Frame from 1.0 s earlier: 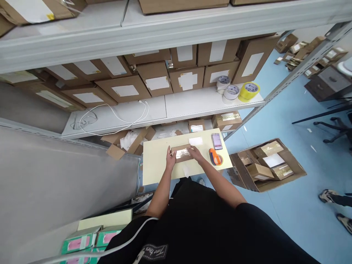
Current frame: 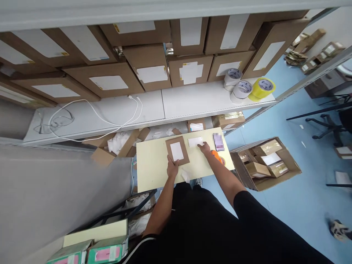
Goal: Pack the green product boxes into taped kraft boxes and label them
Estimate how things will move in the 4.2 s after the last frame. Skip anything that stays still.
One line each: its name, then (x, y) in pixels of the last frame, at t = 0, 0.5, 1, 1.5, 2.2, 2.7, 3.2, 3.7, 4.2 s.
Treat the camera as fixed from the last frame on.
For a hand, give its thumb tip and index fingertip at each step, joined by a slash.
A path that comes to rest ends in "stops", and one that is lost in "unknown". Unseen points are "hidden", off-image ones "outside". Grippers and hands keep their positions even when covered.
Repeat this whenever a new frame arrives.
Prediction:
white shipping label: (195, 142) (198, 142) (199, 140) (207, 144) (228, 143) (211, 153) (193, 152) (197, 160) (207, 170)
left hand: (178, 159)/(167, 155) (178, 160)/(167, 156) (181, 150)/(177, 140) (201, 146)/(200, 145) (201, 144)/(198, 143) (207, 147)/(204, 147) (196, 159)/(192, 157) (199, 167)/(194, 165) (206, 173)/(198, 163)
right hand: (197, 145)/(202, 143) (198, 144)/(204, 141) (206, 143)/(205, 146) (216, 148)/(215, 151) (231, 145)/(229, 146) (216, 156)/(217, 154) (210, 162)/(207, 162) (215, 172)/(211, 171) (218, 178)/(214, 177)

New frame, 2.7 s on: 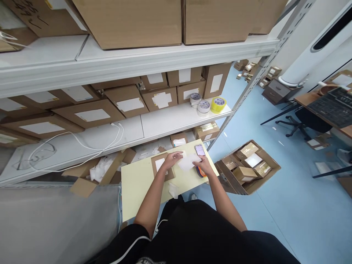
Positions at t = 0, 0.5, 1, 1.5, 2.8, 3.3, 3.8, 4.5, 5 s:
white shipping label: (188, 161) (169, 162) (172, 168) (182, 176) (123, 189) (49, 215) (41, 225) (150, 172) (166, 169)
left hand: (183, 156)/(183, 157) (171, 167)/(170, 168) (173, 173)/(171, 174) (181, 178)/(175, 171) (123, 188)/(129, 187) (31, 227)/(51, 221) (37, 234)/(52, 226) (145, 180)/(143, 180) (163, 174)/(162, 176)
right hand: (192, 162)/(194, 161) (185, 168)/(183, 169) (188, 175)/(187, 176) (190, 180)/(188, 180) (122, 186)/(129, 188) (115, 177)/(122, 173) (92, 176)/(98, 174) (153, 176)/(156, 179) (171, 175)/(173, 176)

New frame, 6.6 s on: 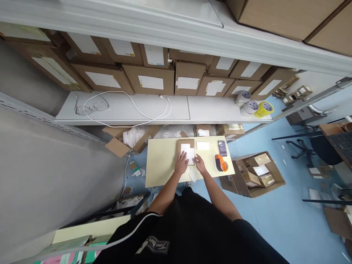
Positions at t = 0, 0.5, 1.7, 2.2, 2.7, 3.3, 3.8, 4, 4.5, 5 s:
small taped kraft box: (186, 152) (178, 150) (266, 168) (269, 170) stops
orange and blue tape dispenser: (221, 164) (221, 164) (221, 164) (221, 164) (221, 164) (222, 162) (222, 161) (223, 155) (222, 155) (225, 149)
white shipping label: (189, 155) (179, 149) (264, 167) (270, 168) stops
left hand: (188, 160)/(186, 153) (179, 156)/(173, 147) (293, 175)/(287, 165) (291, 166)/(287, 159) (257, 151)/(254, 144) (211, 156)/(209, 152) (208, 158)/(208, 156) (210, 154)/(209, 153) (220, 147)/(219, 145) (213, 135)/(216, 139)
right hand: (193, 159)/(192, 159) (180, 159)/(181, 157) unknown

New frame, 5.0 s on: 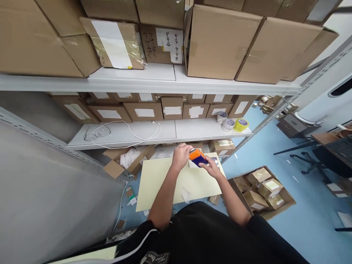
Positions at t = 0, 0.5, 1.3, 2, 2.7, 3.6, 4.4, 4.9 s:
orange and blue tape dispenser: (198, 158) (208, 155) (208, 127) stops
green product box: hidden hidden outside outside outside outside outside (139, 217)
left hand: (189, 147)/(193, 150) (201, 140)/(203, 142) (196, 157)/(191, 146) (144, 222)/(136, 213) outside outside outside unknown
right hand: (199, 163)/(199, 161) (210, 159)/(210, 158) (210, 130)/(210, 128) (160, 183)/(155, 174) outside outside outside (147, 222)/(142, 212)

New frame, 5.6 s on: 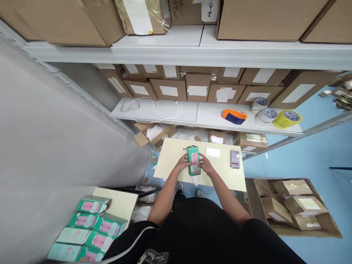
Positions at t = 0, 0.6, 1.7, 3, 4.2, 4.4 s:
green product box: (194, 160) (187, 156) (187, 157) (187, 157) (185, 162) (185, 162)
pale blue tumbler: hidden hidden (187, 156) (190, 143) (186, 139) (185, 140)
left hand: (194, 164)/(190, 154) (187, 160)/(187, 152) (185, 162)/(188, 150) (187, 164)/(188, 150) (187, 137)/(176, 119) (187, 137)/(175, 119)
right hand: (198, 165)/(197, 155) (188, 162)/(191, 154) (192, 156)/(195, 152) (192, 138)/(196, 131) (182, 156)/(196, 132) (181, 156)/(197, 132)

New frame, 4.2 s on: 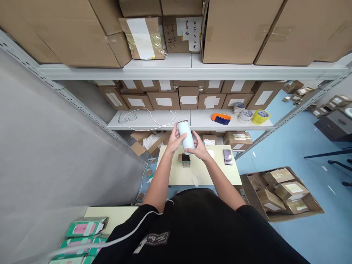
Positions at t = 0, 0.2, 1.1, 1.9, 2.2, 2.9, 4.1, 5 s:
green product box: (186, 160) (186, 160) (186, 160) (185, 161) (184, 160) (186, 159) (185, 159) (163, 149)
pale blue tumbler: (186, 136) (184, 138) (184, 144) (181, 150) (183, 150) (186, 158) hidden hidden
right hand: (185, 150)/(193, 131) (184, 150)/(193, 131) (183, 151)/(191, 134) (190, 159)/(191, 156) (191, 157)/(192, 160) (190, 157)/(191, 158) (189, 160)/(192, 159) (163, 150)/(164, 148)

